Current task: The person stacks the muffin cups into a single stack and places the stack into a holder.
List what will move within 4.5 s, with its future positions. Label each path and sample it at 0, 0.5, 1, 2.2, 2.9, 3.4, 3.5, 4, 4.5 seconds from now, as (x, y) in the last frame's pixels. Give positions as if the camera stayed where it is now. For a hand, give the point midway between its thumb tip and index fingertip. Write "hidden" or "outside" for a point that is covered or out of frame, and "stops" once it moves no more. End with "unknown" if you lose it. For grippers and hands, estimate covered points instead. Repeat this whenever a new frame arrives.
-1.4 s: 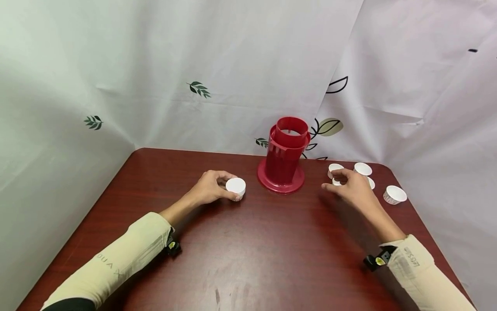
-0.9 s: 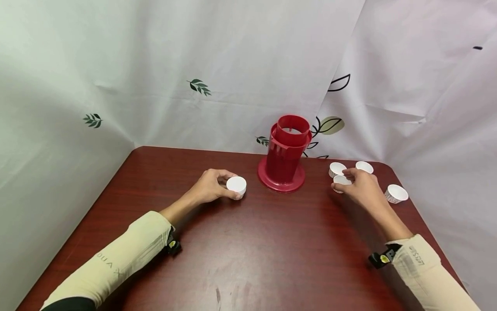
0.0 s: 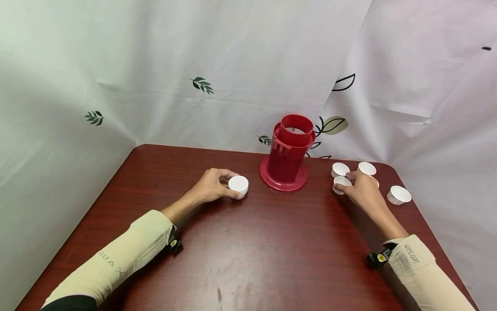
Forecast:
white paper muffin cup: (342, 184) (340, 186) (333, 186) (296, 189) (280, 187) (269, 184) (266, 182) (250, 176) (241, 178)
right hand: (340, 181) (337, 184) (329, 184) (290, 188) (274, 187) (261, 182) (257, 182) (241, 176) (232, 178)

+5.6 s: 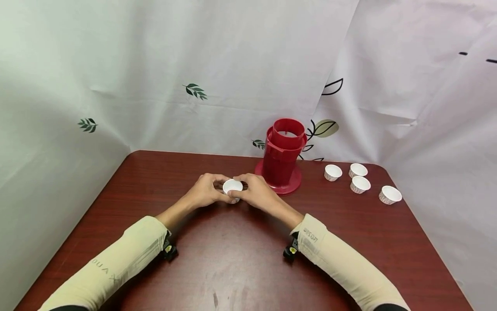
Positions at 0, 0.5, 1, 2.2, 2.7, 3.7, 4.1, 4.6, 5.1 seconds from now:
right hand: (225, 188) (225, 189) (225, 188) (243, 186) (254, 185) (275, 187) (290, 184) (309, 176) (345, 172)

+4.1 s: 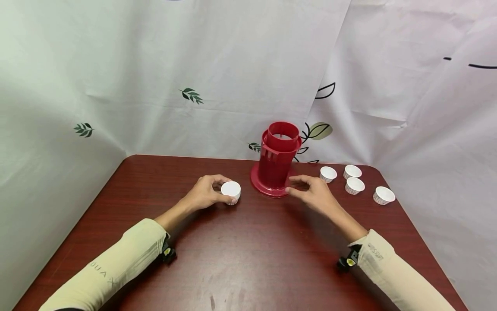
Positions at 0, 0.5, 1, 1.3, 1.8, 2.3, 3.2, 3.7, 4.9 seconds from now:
white paper muffin cup: (384, 195) (384, 195) (384, 195) (384, 195) (384, 195) (382, 195) (379, 183) (364, 177) (310, 182)
right hand: (286, 186) (305, 178) (339, 173) (361, 178) (383, 183) (384, 195) (377, 179) (357, 172) (301, 181)

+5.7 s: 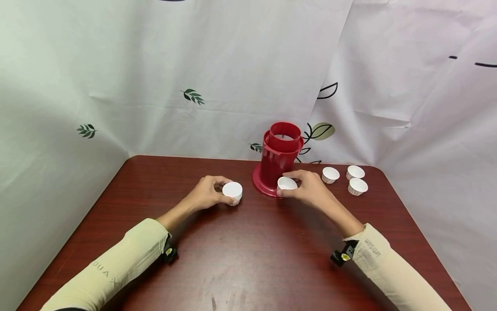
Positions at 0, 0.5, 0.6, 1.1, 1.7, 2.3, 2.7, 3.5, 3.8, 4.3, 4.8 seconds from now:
white paper muffin cup: (287, 186) (272, 188) (269, 187) (258, 186) (241, 182) (232, 185) (232, 188) stops
right hand: (278, 185) (261, 187) (259, 187) (246, 184) (230, 180) (221, 183) (224, 186) (226, 191) (226, 191) (230, 190) (245, 193)

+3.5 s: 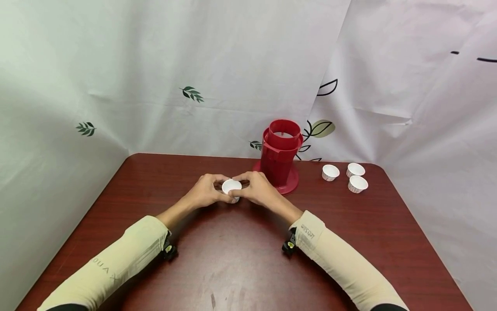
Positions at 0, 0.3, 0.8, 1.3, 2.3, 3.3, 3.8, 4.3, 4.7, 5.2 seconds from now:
right hand: (225, 189) (226, 189) (229, 187) (245, 191) (274, 186) (331, 175) (356, 173) (359, 178) (357, 180) (354, 182)

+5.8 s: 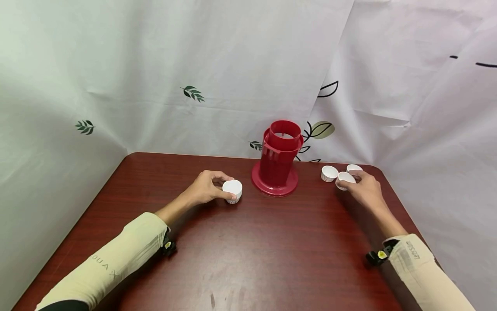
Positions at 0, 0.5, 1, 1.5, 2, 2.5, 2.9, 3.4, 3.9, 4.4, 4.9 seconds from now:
white paper muffin cup: (346, 181) (330, 179) (311, 180) (295, 185) (280, 187) (260, 187) (248, 180) (236, 181) (232, 186) stops
right hand: (344, 178) (326, 176) (305, 177) (289, 185) (271, 187) (251, 186) (239, 179) (226, 180) (225, 183) (226, 188) (226, 188)

